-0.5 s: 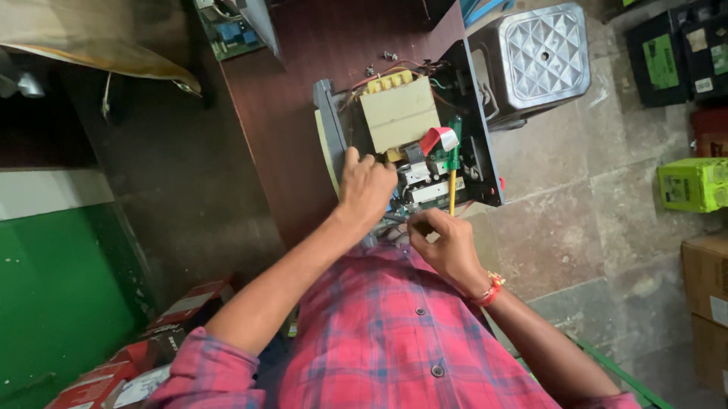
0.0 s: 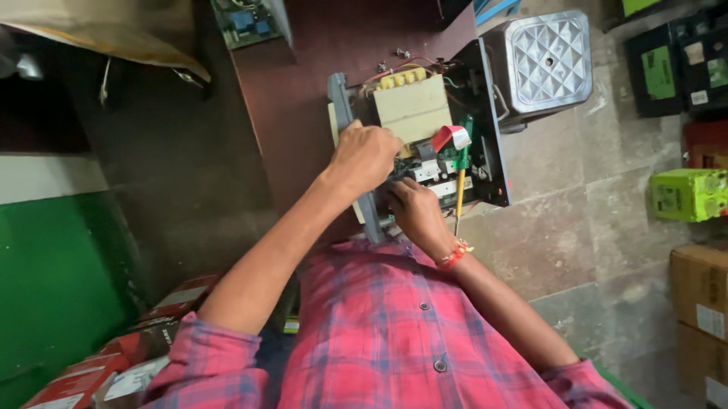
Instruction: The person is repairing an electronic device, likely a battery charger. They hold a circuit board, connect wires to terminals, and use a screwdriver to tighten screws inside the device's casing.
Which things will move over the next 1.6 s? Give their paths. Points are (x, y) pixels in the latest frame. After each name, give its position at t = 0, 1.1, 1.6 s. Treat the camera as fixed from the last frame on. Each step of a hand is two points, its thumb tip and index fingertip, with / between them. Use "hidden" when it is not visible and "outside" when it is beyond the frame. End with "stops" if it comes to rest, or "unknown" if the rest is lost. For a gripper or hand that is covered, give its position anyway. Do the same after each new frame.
right hand: (392, 198)/(389, 191) (393, 179)/(396, 182) (392, 177)/(393, 179)

